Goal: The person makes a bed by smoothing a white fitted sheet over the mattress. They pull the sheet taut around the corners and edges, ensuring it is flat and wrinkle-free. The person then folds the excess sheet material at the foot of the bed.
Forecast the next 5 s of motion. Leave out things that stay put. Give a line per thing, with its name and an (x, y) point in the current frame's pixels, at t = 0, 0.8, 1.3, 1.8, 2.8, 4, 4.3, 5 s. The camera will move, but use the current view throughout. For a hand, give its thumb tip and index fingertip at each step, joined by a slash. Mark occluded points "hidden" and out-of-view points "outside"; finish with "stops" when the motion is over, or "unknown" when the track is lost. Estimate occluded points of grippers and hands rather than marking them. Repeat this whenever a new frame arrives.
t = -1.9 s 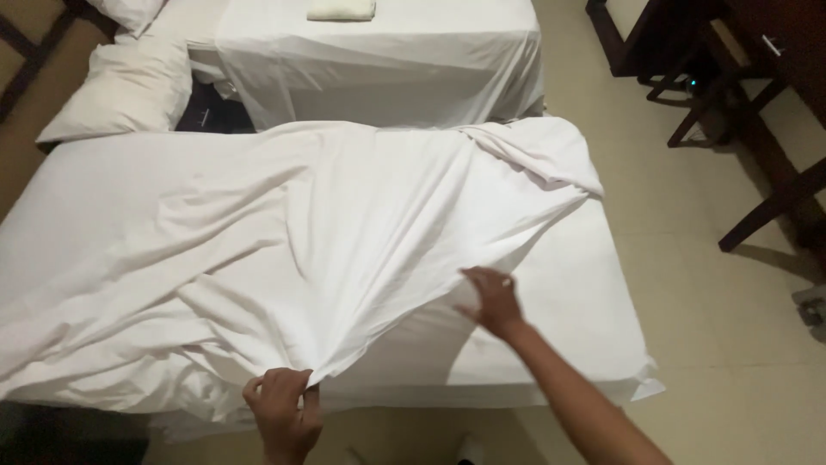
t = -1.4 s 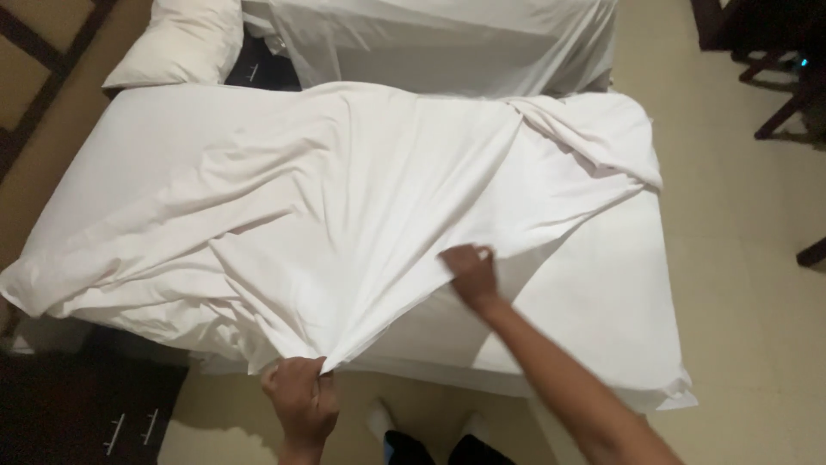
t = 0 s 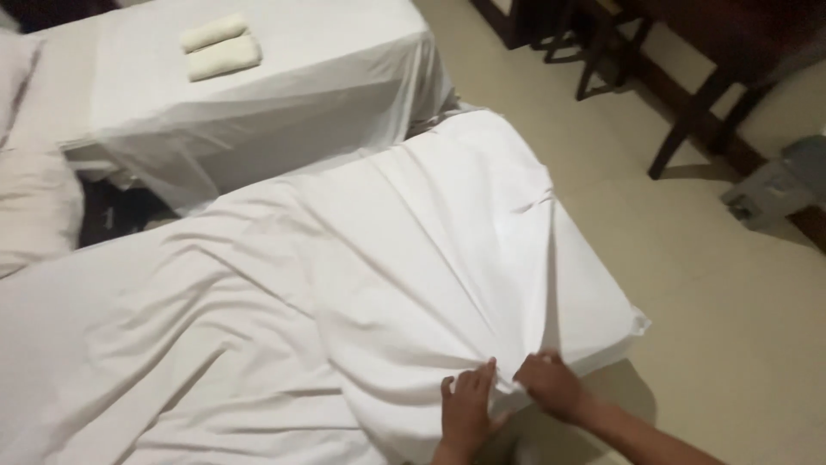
white bed sheet: (329, 297) (333, 270) (339, 254) (303, 278) (311, 270) (369, 304) (385, 347) (401, 349)
left hand: (499, 409)/(489, 363) (466, 369)/(463, 356) (520, 318)/(522, 302) (471, 336)/(465, 341) (480, 327)/(469, 353) (533, 382)/(527, 389) (584, 451)/(579, 457) (594, 440)/(588, 447)
right hand: (531, 379)/(519, 375) (530, 281)/(516, 276) (548, 314)/(542, 299) (508, 293)/(506, 284) (535, 273)/(527, 275) (603, 271)/(607, 277) (624, 310)/(629, 316) (648, 309)/(651, 316)

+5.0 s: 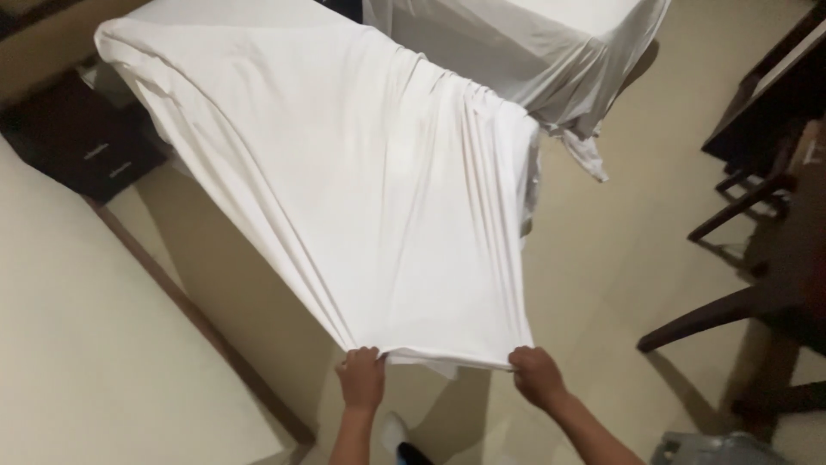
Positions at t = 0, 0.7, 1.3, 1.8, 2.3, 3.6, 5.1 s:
white bed sheet: (355, 168) (360, 151) stops
left hand: (384, 356)/(378, 356) (596, 373)/(591, 349) (643, 239)/(636, 202) (637, 150)/(626, 119) (699, 57)/(695, 25) outside outside
right hand: (524, 363)/(519, 367) (614, 378)/(593, 354) (637, 244)/(630, 209) (636, 149)/(634, 111) (691, 67)/(690, 36) outside outside

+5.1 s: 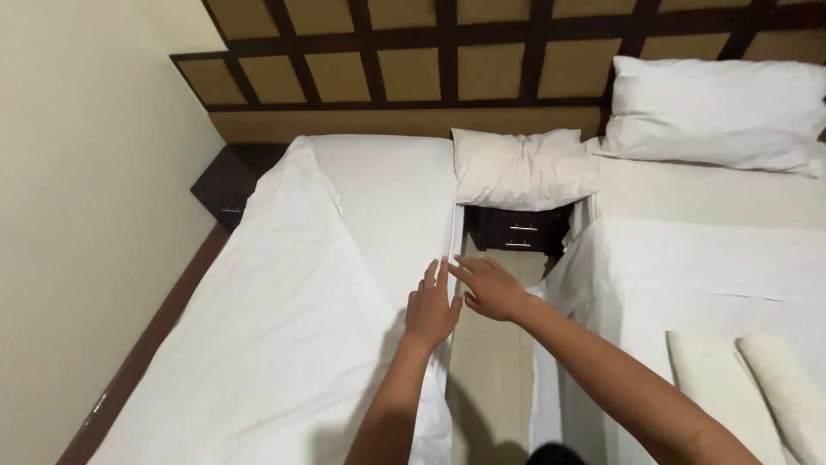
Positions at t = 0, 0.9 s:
left hand: (458, 299)/(443, 260) (440, 168)/(421, 149)
right hand: (465, 296)/(449, 261) (444, 153)/(428, 135)

